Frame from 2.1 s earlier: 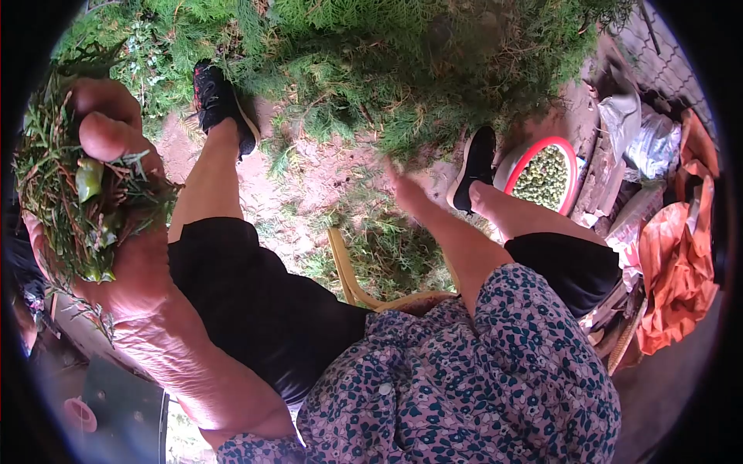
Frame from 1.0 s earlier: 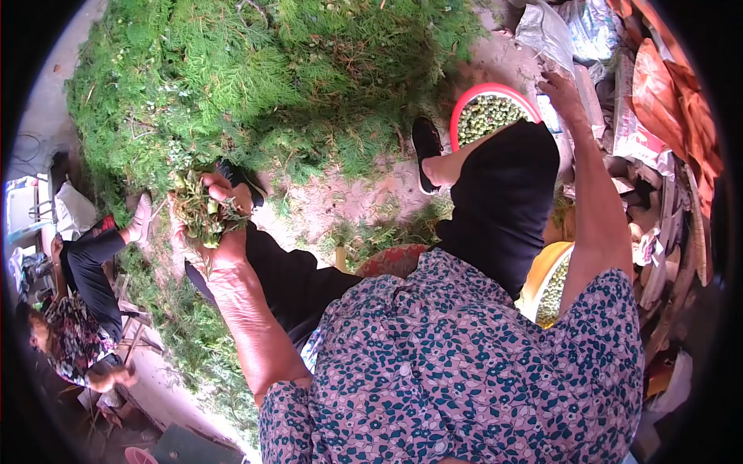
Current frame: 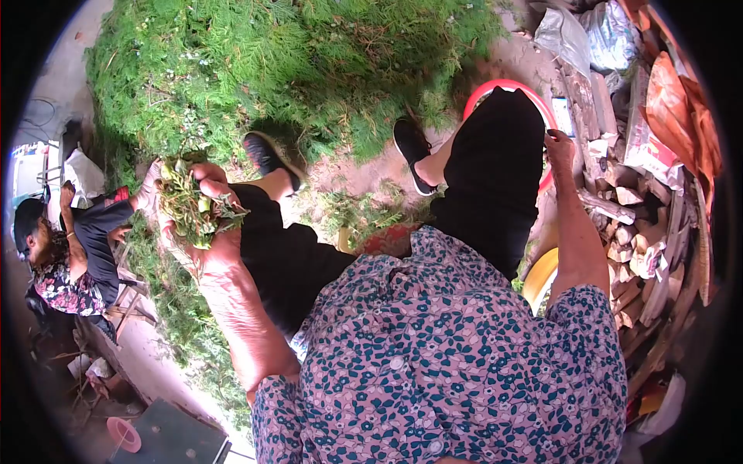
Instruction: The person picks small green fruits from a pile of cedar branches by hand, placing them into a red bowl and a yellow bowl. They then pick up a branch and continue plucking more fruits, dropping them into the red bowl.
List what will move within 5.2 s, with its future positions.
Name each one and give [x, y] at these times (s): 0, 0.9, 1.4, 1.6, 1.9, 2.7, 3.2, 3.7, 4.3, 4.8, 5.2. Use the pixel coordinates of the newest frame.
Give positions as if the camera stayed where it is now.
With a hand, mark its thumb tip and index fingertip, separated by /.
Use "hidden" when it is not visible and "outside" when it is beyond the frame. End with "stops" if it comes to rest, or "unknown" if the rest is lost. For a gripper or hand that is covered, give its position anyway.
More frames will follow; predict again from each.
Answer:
handful of cedar sprigs with green fruits: [194, 204] [154, 166] [131, 178] [130, 164] [141, 161] [247, 156] [158, 224] [246, 163] [365, 120] [477, 125] [462, 117]
left hand: [158, 200]/[168, 168] [132, 161]/[139, 142] [116, 168]/[126, 155] [120, 159]/[131, 149] [119, 162]/[128, 142] [197, 140]/[226, 113] [126, 222]/[127, 196] [211, 146]/[232, 121] [348, 82]/[380, 78] [484, 85]/[504, 91] [463, 80]/[490, 86]
right hand: [544, 133]/[548, 129] [351, 202]/[350, 202] [341, 222]/[338, 221] [342, 222]/[342, 220] [356, 209]/[355, 204] [396, 97]/[396, 94] [397, 94]/[393, 90] [545, 84]/[541, 74] [587, 160]/[580, 152] [569, 186]/[568, 181] [502, 203]/[502, 201]

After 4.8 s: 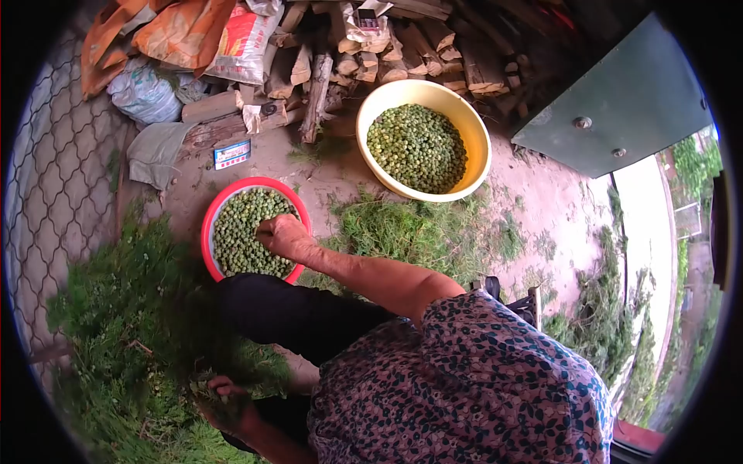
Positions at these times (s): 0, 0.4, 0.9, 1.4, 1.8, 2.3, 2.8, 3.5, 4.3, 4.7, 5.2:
handful of cedar sprigs with green fruits: [221, 400] [219, 409] [222, 391] [232, 417] [230, 419] [226, 405] [241, 409] [244, 413] [247, 418] [248, 418] [252, 414]
left hand: [196, 402]/[194, 378] [199, 414]/[195, 388] [200, 398]/[198, 377] [205, 416]/[203, 397] [210, 406]/[209, 389] [208, 410]/[204, 397] [221, 410]/[219, 397] [225, 413]/[224, 400] [224, 414]/[226, 405] [226, 414]/[227, 404] [229, 411]/[231, 399]
right hand: [263, 235]/[259, 234] [302, 276]/[301, 273] [246, 232]/[240, 214] [268, 361]/[248, 334] [248, 416]/[226, 414] [209, 374]/[202, 374] [216, 404]/[210, 399] [210, 394]/[206, 393] [228, 405]/[221, 407] [232, 407]/[223, 409] [230, 401]/[227, 402]

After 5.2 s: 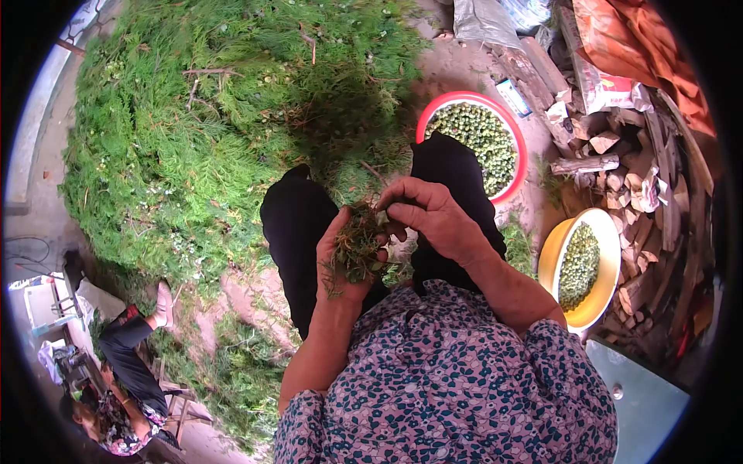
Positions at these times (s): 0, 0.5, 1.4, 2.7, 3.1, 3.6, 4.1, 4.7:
handful of cedar sprigs with green fruits: [358, 244] [357, 244] [368, 252] [369, 253] [373, 255] [371, 258] [361, 262] [357, 244]
left hand: [338, 209]/[368, 209] [337, 213]/[367, 215] [347, 215]/[371, 213] [351, 218]/[377, 219] [359, 221]/[382, 225] [347, 216]/[380, 223] [339, 212]/[368, 219] [328, 212]/[364, 211]
right hand: [392, 217]/[380, 209] [408, 197]/[391, 190] [380, 247]/[371, 222] [381, 224]/[378, 216] [383, 217]/[381, 213] [378, 219]/[372, 208] [363, 248]/[357, 237] [379, 213]/[370, 210]

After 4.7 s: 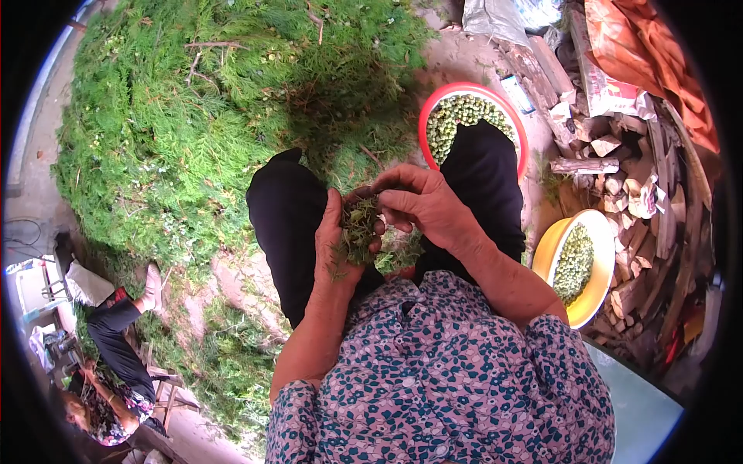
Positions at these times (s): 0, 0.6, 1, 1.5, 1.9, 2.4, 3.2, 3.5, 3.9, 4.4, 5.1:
handful of cedar sprigs with green fruits: [359, 227] [355, 217] [341, 207] [343, 204] [346, 205] [360, 219] [348, 205] [351, 201] [344, 199] [340, 201] [349, 209]
left hand: [331, 191]/[368, 193] [328, 185]/[363, 185] [319, 183]/[345, 177] [322, 183]/[342, 173] [321, 186]/[341, 176] [343, 190]/[362, 191] [321, 187]/[350, 176] [321, 184]/[351, 169] [366, 202]/[353, 175] [311, 188]/[340, 167] [326, 190]/[353, 178]
right hand: [387, 195]/[376, 191] [379, 200]/[373, 185] [364, 244]/[357, 226] [362, 214]/[357, 195] [363, 220]/[357, 200] [382, 191]/[378, 173] [521, 118]/[525, 102] [514, 114]/[519, 101] [370, 210]/[363, 176] [395, 183]/[389, 174] [367, 186]/[361, 156]

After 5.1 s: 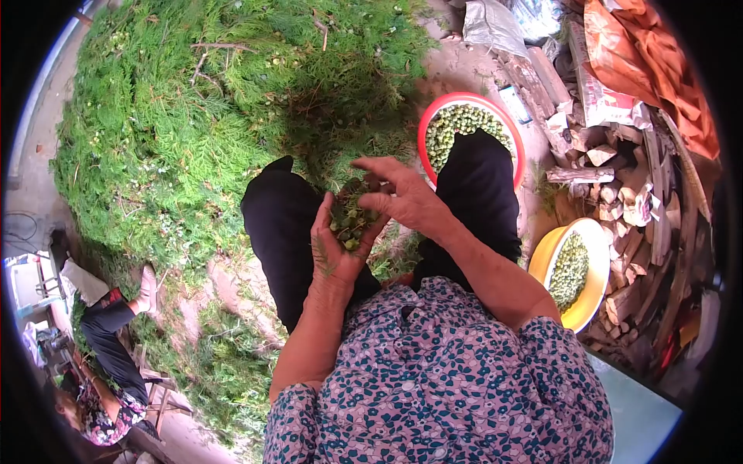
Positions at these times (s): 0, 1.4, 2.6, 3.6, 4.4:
handful of cedar sprigs with green fruits: [352, 215] [366, 223] [363, 233] [357, 227] [354, 224]
left hand: [329, 195]/[356, 184] [351, 201]/[369, 195] [343, 197]/[366, 202] [331, 194]/[363, 190] [324, 196]/[359, 189]
right hand: [370, 193]/[365, 163] [396, 194]/[390, 194] [370, 215]/[363, 198] [390, 199]/[384, 193] [376, 197]/[370, 191]

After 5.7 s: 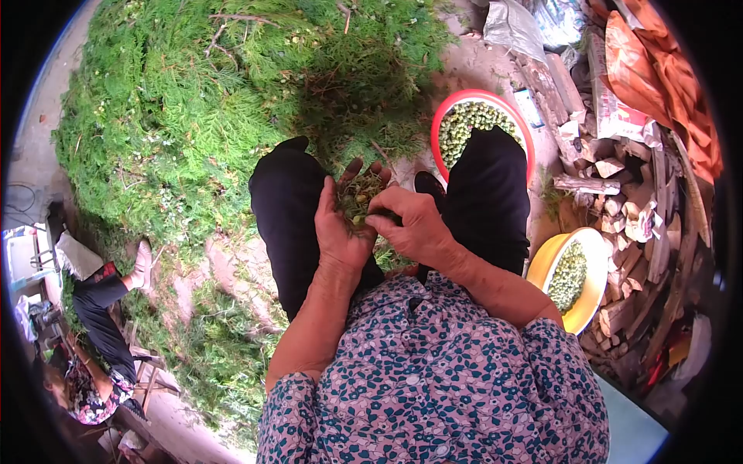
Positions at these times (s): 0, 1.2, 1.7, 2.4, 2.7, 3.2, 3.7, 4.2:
handful of cedar sprigs with green fruits: [359, 200] [364, 194] [379, 202] [378, 207] [376, 210] [365, 199] [370, 200] [375, 215]
left hand: [328, 179]/[360, 163] [330, 177]/[360, 160] [365, 188]/[366, 181] [369, 191]/[369, 185] [371, 193]/[375, 188] [338, 178]/[370, 174] [343, 179]/[368, 177] [370, 190]/[374, 192]
right hand: [374, 221]/[375, 206] [397, 185]/[387, 189] [408, 177]/[397, 181] [394, 190]/[392, 190] [392, 193]/[398, 184] [390, 208]/[386, 198] [379, 216]/[373, 197] [395, 198]/[397, 187]

